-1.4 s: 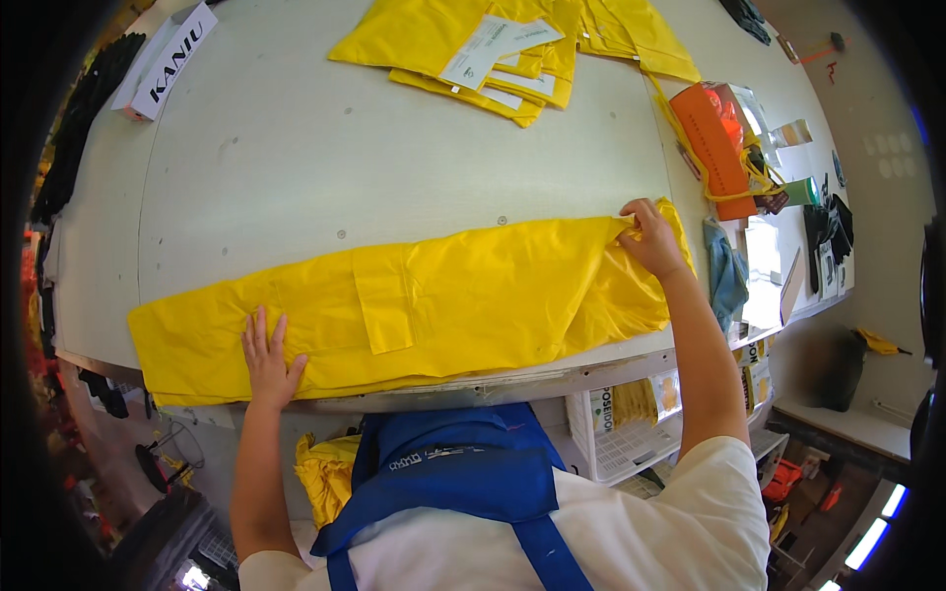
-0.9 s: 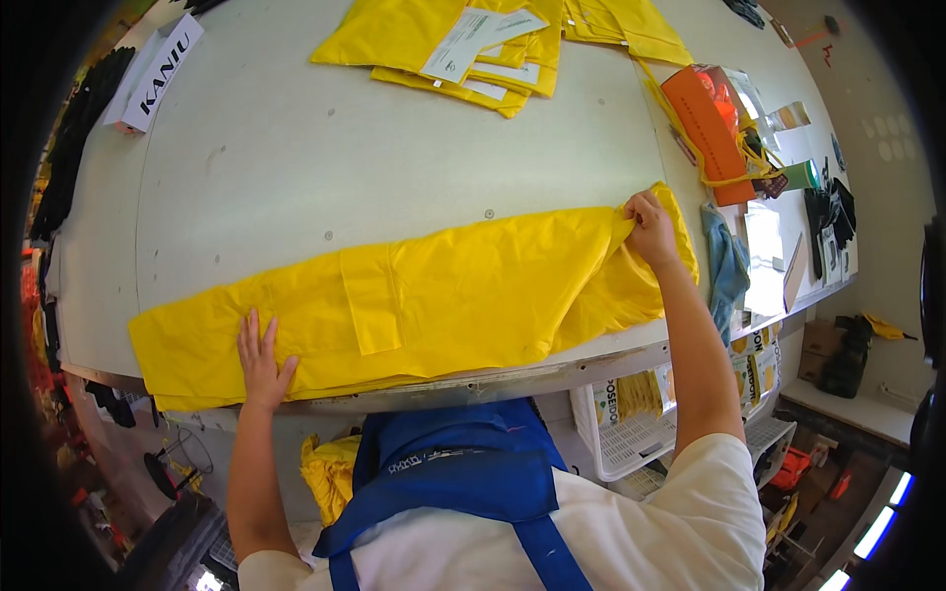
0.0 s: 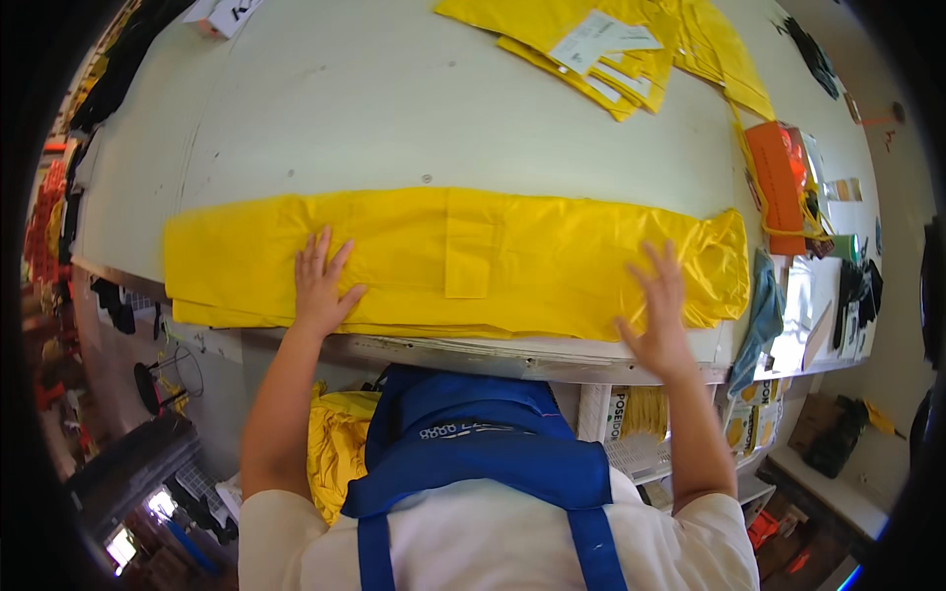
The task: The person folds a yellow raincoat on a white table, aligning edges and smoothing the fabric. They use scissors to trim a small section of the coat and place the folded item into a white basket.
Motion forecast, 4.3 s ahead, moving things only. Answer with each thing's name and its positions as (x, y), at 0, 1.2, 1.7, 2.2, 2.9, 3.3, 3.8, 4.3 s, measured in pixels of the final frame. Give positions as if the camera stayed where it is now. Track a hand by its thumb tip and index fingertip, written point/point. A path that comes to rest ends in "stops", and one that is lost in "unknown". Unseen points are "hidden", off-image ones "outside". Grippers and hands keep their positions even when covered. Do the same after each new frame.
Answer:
yellow raincoat: (451, 263) (346, 257) (632, 249) (620, 246) (636, 242) (644, 229) (641, 253) (644, 257)
left hand: (360, 287)/(350, 244) (157, 210)/(154, 150) (608, 355)/(647, 320) (450, 329)/(471, 286) (675, 252)/(674, 219) (675, 188)/(675, 180) (692, 318)/(727, 297) (645, 190)/(635, 173)
right hand: (624, 312)/(628, 265) (407, 330)/(422, 281) (401, 330)/(393, 306) (720, 285)/(716, 284) (743, 257)/(728, 242) (719, 211)/(721, 215) (745, 305)/(743, 290) (743, 298)/(759, 303)

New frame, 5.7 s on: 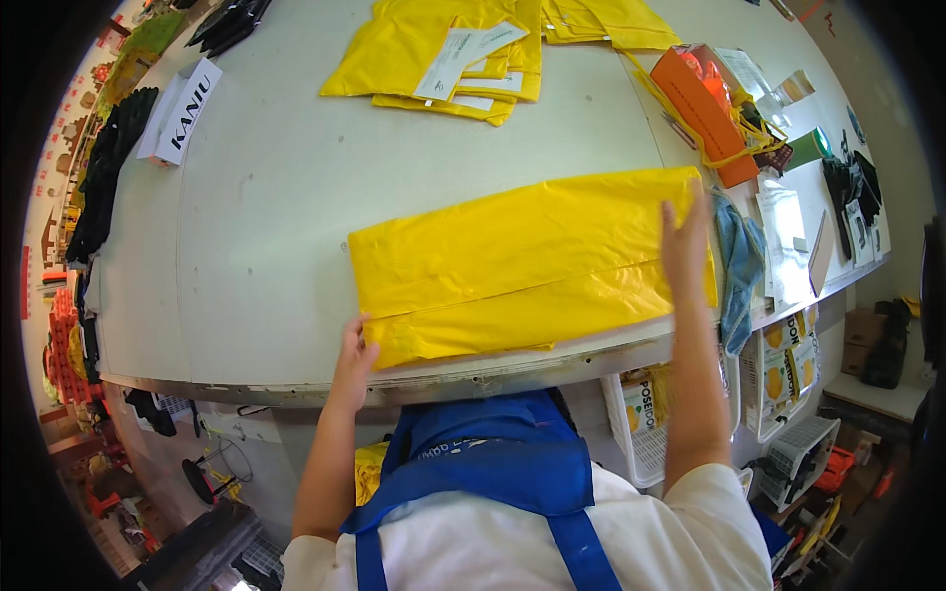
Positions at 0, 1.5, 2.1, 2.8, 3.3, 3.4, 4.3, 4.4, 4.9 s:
yellow raincoat: (525, 266) (615, 253) (563, 258) (538, 281) (509, 276) (510, 281) (511, 317) (541, 287) (571, 213)
yellow Poseidon packaging bag: (399, 53) (399, 53) (399, 53) (399, 53) (399, 53) (399, 53) (399, 53) (399, 53) (389, 188)
left hand: (382, 344)/(370, 310) (524, 316)/(538, 267) (469, 287)/(455, 260) (505, 314)/(492, 293) (525, 320)/(523, 305) (531, 327)/(531, 311) (462, 211)/(477, 193) (450, 143)/(454, 129) (363, 271)/(370, 267)
right hand: (663, 209)/(689, 188) (550, 275)/(558, 252) (625, 312)/(639, 314) (600, 287)/(594, 266) (545, 352)/(562, 287) (526, 379)/(555, 293) (574, 372)/(574, 323) (584, 357)/(590, 313) (599, 289)/(601, 243)

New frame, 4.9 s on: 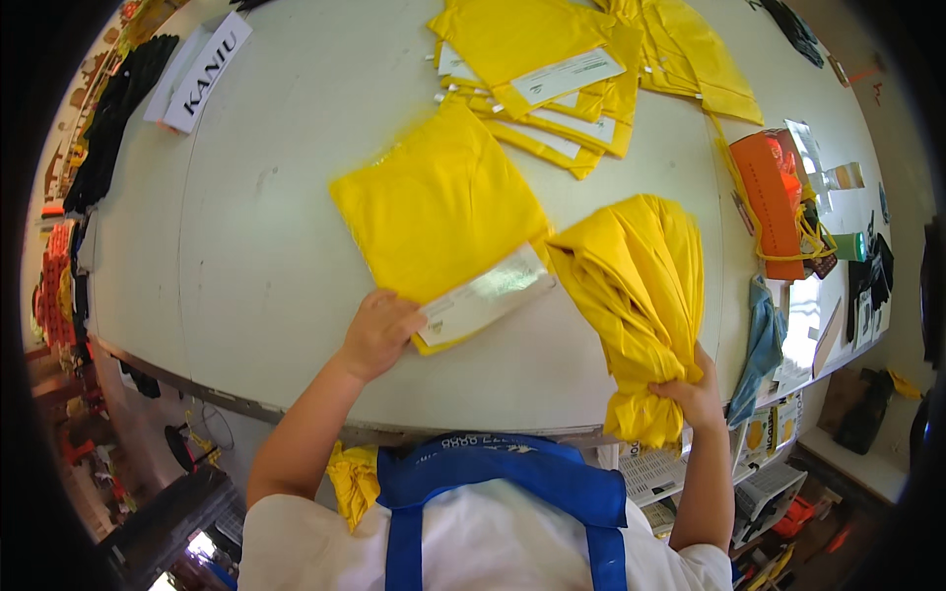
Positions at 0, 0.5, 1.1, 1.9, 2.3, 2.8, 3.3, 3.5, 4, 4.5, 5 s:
yellow raincoat: (639, 303) (564, 295) (476, 404) (534, 368) (521, 371) (533, 376) (525, 360) (526, 366) (519, 369) (520, 395) (516, 406)
yellow Poseidon packaging bag: (440, 222) (413, 269) (413, 258) (441, 253) (473, 187) (511, 237) (531, 208) (530, 222) (519, 265) (504, 287) (500, 298)
left hand: (409, 322)/(418, 321) (434, 352)/(435, 328) (417, 337)/(422, 322) (460, 365)/(452, 356) (454, 347)/(423, 309) (483, 393)/(462, 361) (459, 366)/(449, 332) (468, 375)/(462, 337) (477, 385)/(483, 362) (491, 376)/(521, 352) (489, 404)/(494, 355)
right hand: (650, 387)/(658, 338) (586, 354)/(595, 310) (544, 424)/(533, 384) (541, 386)/(546, 344) (533, 383)/(530, 337) (542, 352)/(540, 312) (552, 318)/(529, 298) (554, 318)/(532, 302) (533, 332)/(539, 310) (539, 340)/(539, 304) (492, 353)/(488, 305)

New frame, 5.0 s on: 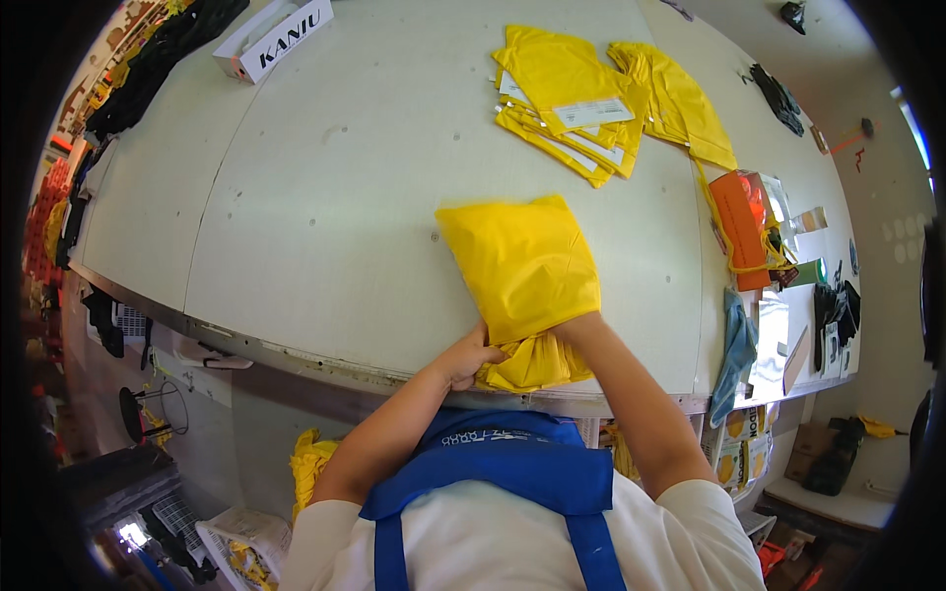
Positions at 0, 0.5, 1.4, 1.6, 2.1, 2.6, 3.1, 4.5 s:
yellow raincoat: (532, 363) (524, 360) (473, 341) (490, 352) (529, 345) (528, 345) (527, 352) (513, 370)
yellow Poseidon packaging bag: (525, 269) (508, 268) (542, 329) (556, 371) (588, 376) (588, 377) (591, 376) (577, 362)
left hand: (509, 358)/(513, 319) (507, 358)/(495, 321) (472, 289)/(445, 265) (496, 337)/(474, 319) (510, 329)/(505, 318) (516, 309)/(516, 306) (519, 332)/(534, 330) (504, 320)/(499, 319)
right hand: (519, 307)/(518, 268) (500, 289)/(501, 249) (499, 276)/(509, 238) (524, 314)/(531, 276) (573, 318)/(564, 288) (582, 323)/(568, 290) (564, 324)/(549, 296) (537, 291)/(545, 276)

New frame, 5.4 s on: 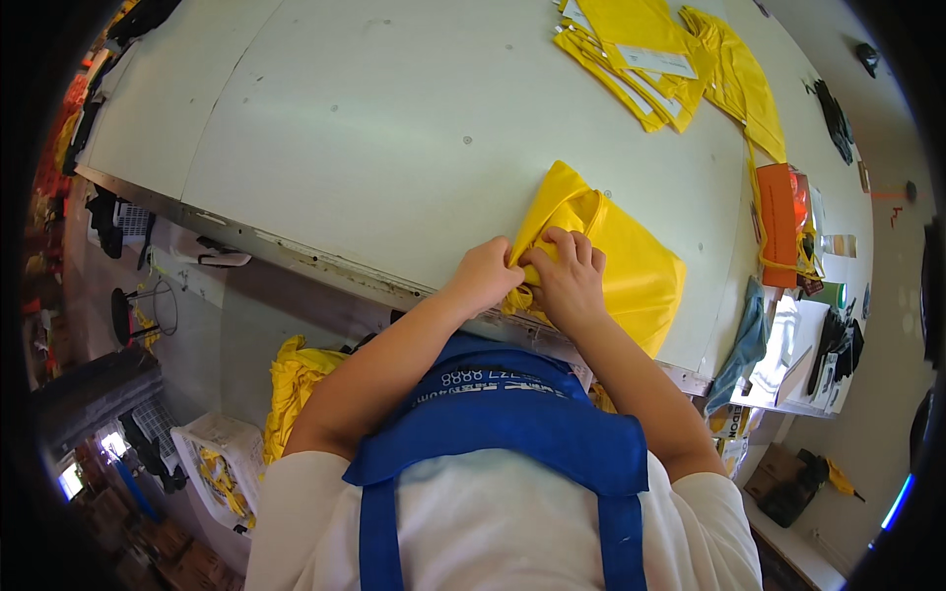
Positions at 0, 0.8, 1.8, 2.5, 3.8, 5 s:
yellow Poseidon packaging bag: (606, 273) (600, 266) (595, 275) (589, 256) (692, 440) hidden
left hand: (516, 275)/(509, 265) (522, 263)/(515, 258) (534, 274)/(527, 269) (521, 305)/(515, 299) (655, 483)/(691, 450) (460, 363)/(466, 345)
right hand: (535, 284)/(531, 260) (526, 282)/(538, 238) (529, 338)/(526, 335) (529, 291)/(538, 290) (673, 451)/(708, 440) (588, 384)/(591, 374)

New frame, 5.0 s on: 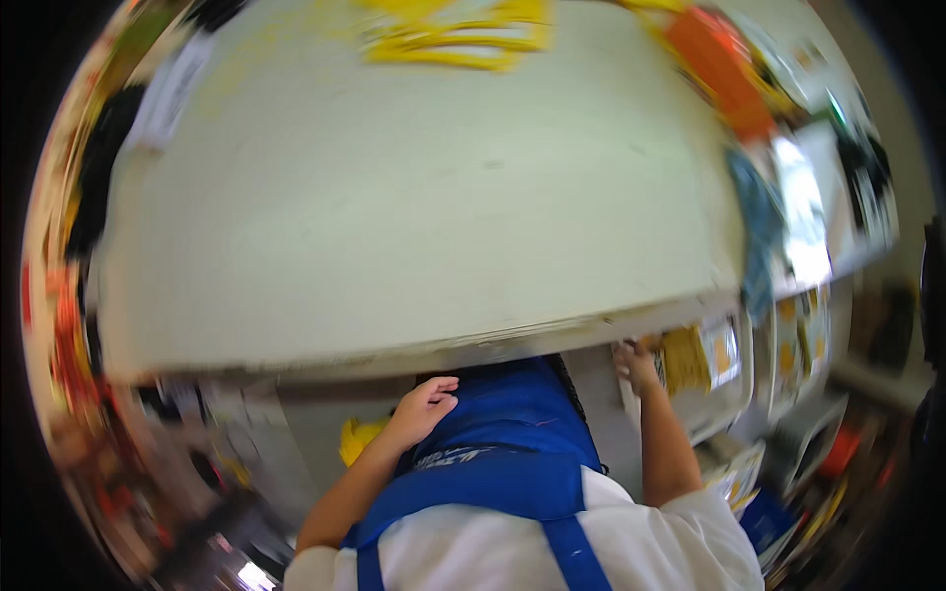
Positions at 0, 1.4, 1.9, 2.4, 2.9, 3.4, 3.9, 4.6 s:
yellow Poseidon packaging bag: hidden hidden hidden hidden hidden hidden (644, 320) (646, 357)
yellow raincoat: hidden (330, 462) (105, 391) outside outside (478, 0) (663, 121) hidden
left hand: (454, 401)/(456, 380) (371, 516)/(335, 518) unknown
right hand: (619, 350)/(621, 337) (218, 468)/(229, 465) unknown

